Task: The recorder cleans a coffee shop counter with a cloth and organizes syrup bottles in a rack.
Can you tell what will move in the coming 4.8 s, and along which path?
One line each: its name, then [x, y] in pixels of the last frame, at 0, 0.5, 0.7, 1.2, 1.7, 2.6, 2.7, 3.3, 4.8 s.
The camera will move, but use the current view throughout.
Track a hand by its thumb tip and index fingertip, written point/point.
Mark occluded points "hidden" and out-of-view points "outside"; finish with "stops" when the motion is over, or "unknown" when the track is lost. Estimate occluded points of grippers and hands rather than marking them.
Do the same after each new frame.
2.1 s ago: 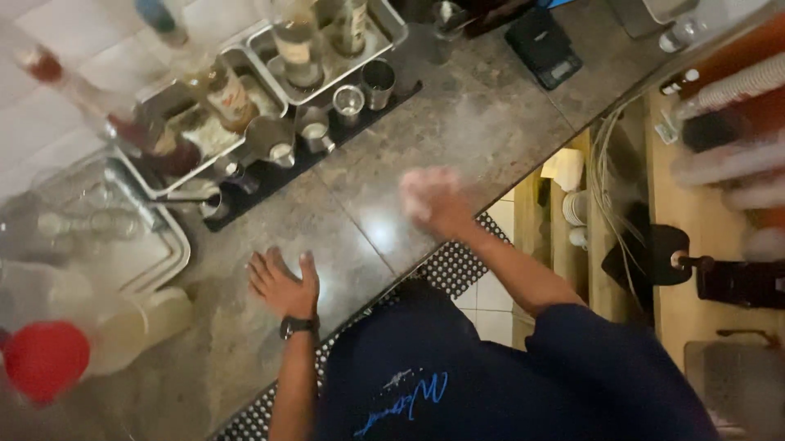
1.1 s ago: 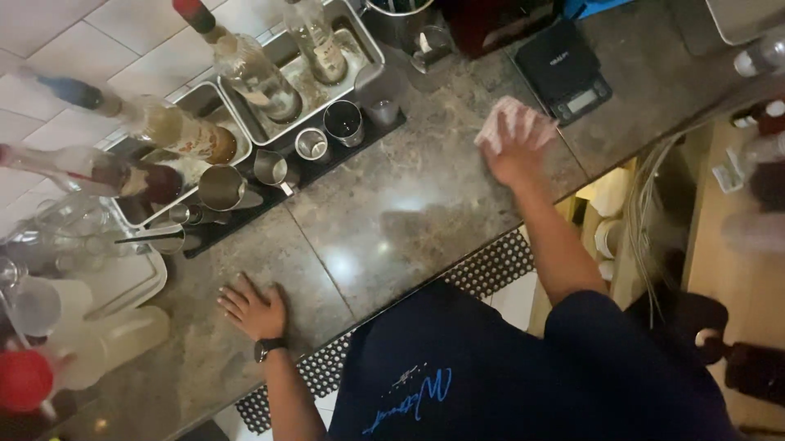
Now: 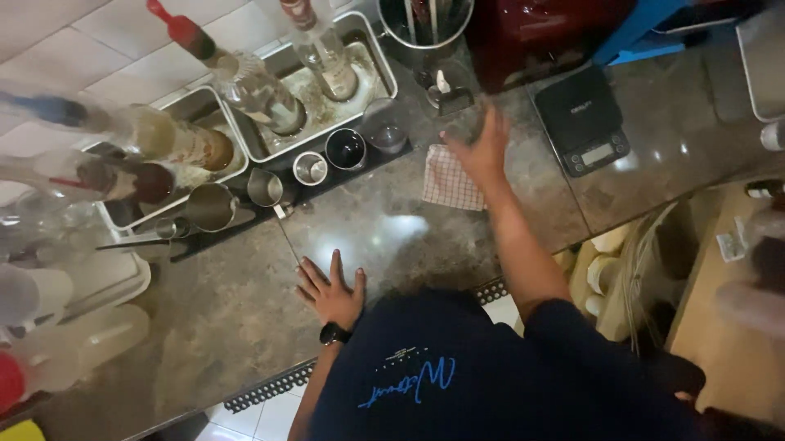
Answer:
pale syrup bottle with white pump: [325, 55] [325, 55] [325, 55] [325, 55] [326, 58] [328, 72] [330, 69] [318, 64] [316, 60]
small glass measuring cup: [455, 108] [464, 87] [485, 94] [438, 76] stops
left hand: [363, 273]/[336, 250] [365, 274]/[339, 251] [363, 275]/[343, 252] [317, 251]/[311, 240] [310, 67]/[282, 35] [318, 75]/[298, 48] [319, 76]/[298, 47] [313, 72]/[285, 55] [291, 104]/[269, 106]
right hand: [440, 138]/[480, 99] [436, 110]/[469, 72] [456, 126]/[489, 87] [359, 185]/[364, 158] [316, 61]/[333, 22] [327, 91]/[328, 37] [330, 92]/[322, 37] [310, 92]/[307, 34] [319, 84]/[311, 25]

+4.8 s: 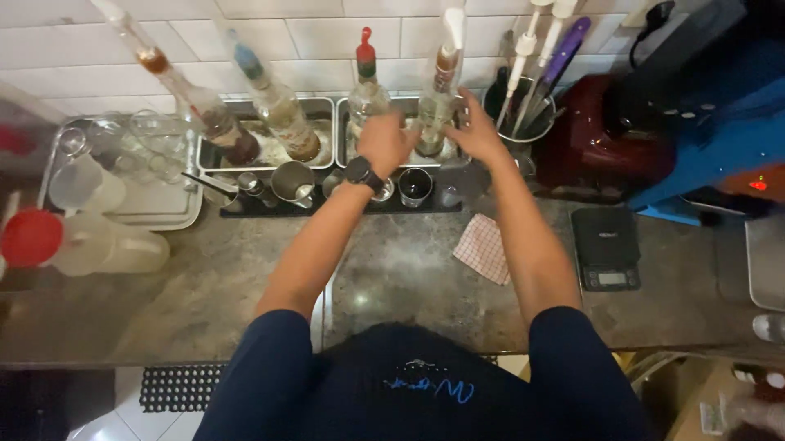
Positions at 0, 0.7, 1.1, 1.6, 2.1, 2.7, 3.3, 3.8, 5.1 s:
clear syrup bottle with red pourer: [368, 110] [364, 115] [368, 113] [367, 116] [342, 113] stops
amber syrup bottle with blue pourer: [286, 121] [286, 121] [286, 121] [286, 121] [280, 114] [288, 118] [282, 119] [269, 116] [260, 115]
left hand: [416, 134]/[398, 128] [375, 113]/[353, 79] [375, 108]/[357, 69] [377, 114]/[358, 73] [275, 112]/[245, 104] [283, 124]/[270, 89] [283, 118]/[263, 84] [275, 114]/[254, 85] [210, 96]/[166, 65]
right hand: [444, 130]/[459, 90] [433, 134]/[463, 90] [421, 167]/[437, 137] [374, 257]/[391, 237] [368, 259]/[381, 239] [366, 260]/[379, 239] [364, 258]/[377, 236] [362, 256]/[377, 237] [368, 252]/[384, 232]

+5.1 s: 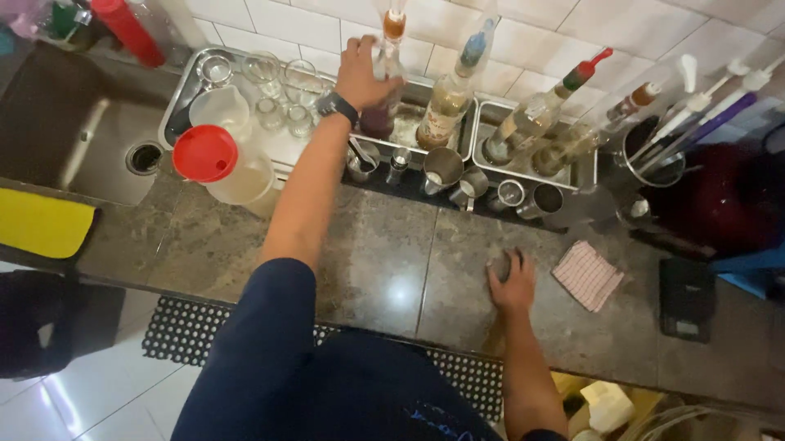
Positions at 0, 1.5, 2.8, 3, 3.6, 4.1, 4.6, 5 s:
left hand: [400, 79]/[375, 38] [409, 83]/[377, 50] [426, 383]/[437, 374] [386, 349]/[386, 344] [309, 306]/[301, 319] [405, 145]/[384, 118] [404, 88]/[377, 64] [414, 94]/[384, 54]

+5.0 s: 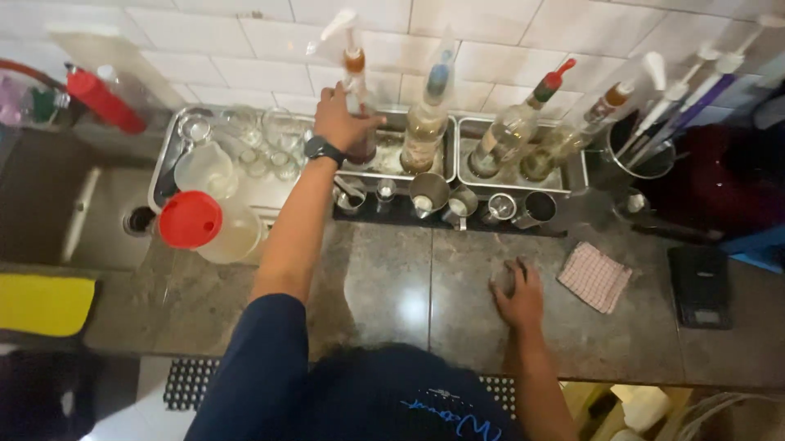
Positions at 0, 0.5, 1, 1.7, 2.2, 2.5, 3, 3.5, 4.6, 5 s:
clear syrup bottle with red pourer: [502, 141] [502, 141] [502, 141] [502, 141] [502, 141] [502, 141] [502, 141] [502, 141] [502, 141] [518, 146]
dark red syrup bottle with white pump: [359, 125] [361, 133] [352, 133] [351, 133] [352, 128] [341, 120] stops
left hand: [382, 122]/[347, 90] [379, 132]/[353, 100] [368, 135]/[348, 94] [383, 128]/[345, 96] [380, 116]/[341, 87] [382, 123]/[331, 89] [442, 135]/[418, 105] [443, 136]/[429, 105] [536, 149]/[516, 100] [516, 151]/[522, 110]

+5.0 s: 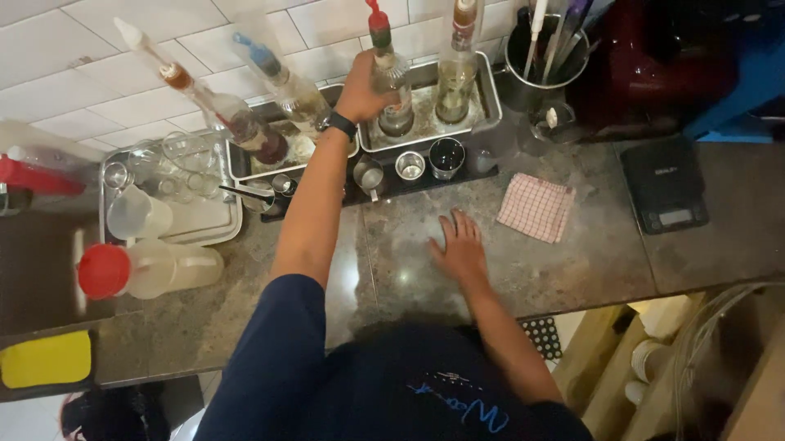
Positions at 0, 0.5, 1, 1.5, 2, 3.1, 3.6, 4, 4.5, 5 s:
pink checkered cloth: [536, 207] [536, 207] [536, 207] [536, 207] [536, 207] [536, 207] [538, 204] [518, 269] [555, 214] [600, 244]
left hand: [396, 97]/[383, 51] [403, 91]/[373, 38] [436, 114]/[409, 104] [475, 75]/[458, 36] [476, 71]/[434, 36] [433, 223]/[425, 213] [390, 272]/[370, 248] [389, 270]/[376, 246] [391, 267]/[379, 246] [392, 270]/[383, 248]
right hand: [431, 240]/[443, 216] [434, 240]/[447, 215] [434, 238]/[445, 213] [434, 234]/[446, 211] [433, 232]/[444, 210] [436, 238]/[449, 214] [516, 205]/[542, 184] [494, 288]/[509, 246] [535, 217]/[558, 202] [568, 249]/[590, 223]

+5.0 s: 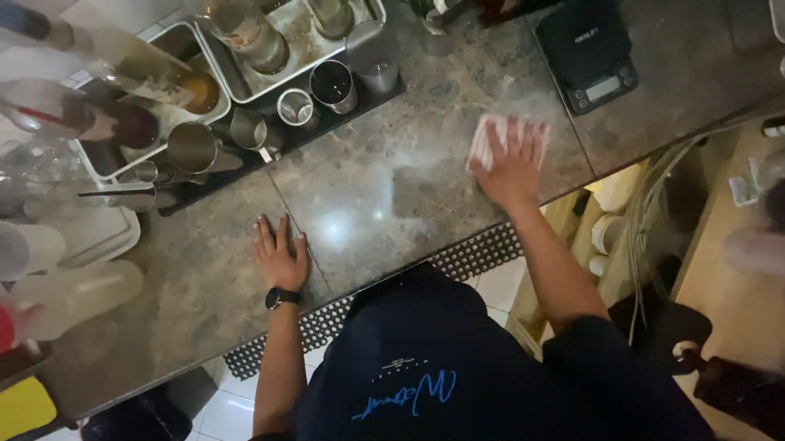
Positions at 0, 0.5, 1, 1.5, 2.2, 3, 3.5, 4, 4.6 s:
pink checkered cloth: [508, 146] [421, 218] [396, 180] [456, 145] [319, 250] [256, 277] [225, 257] [309, 201] [329, 188]
left hand: [304, 236]/[287, 216] [301, 237]/[283, 220] [287, 243]/[269, 228] [283, 268]/[252, 249] [206, 304]/[185, 288] [197, 304]/[176, 292] [198, 306]/[171, 297] [206, 308]/[175, 298] [207, 304]/[175, 295]
right hand: [470, 162]/[485, 128] [406, 240]/[394, 210] [382, 209]/[375, 171] [431, 151]/[441, 122] [320, 266]/[306, 244] [262, 296]/[243, 273] [226, 269]/[211, 246] [296, 203]/[295, 180] [314, 192]/[317, 166]

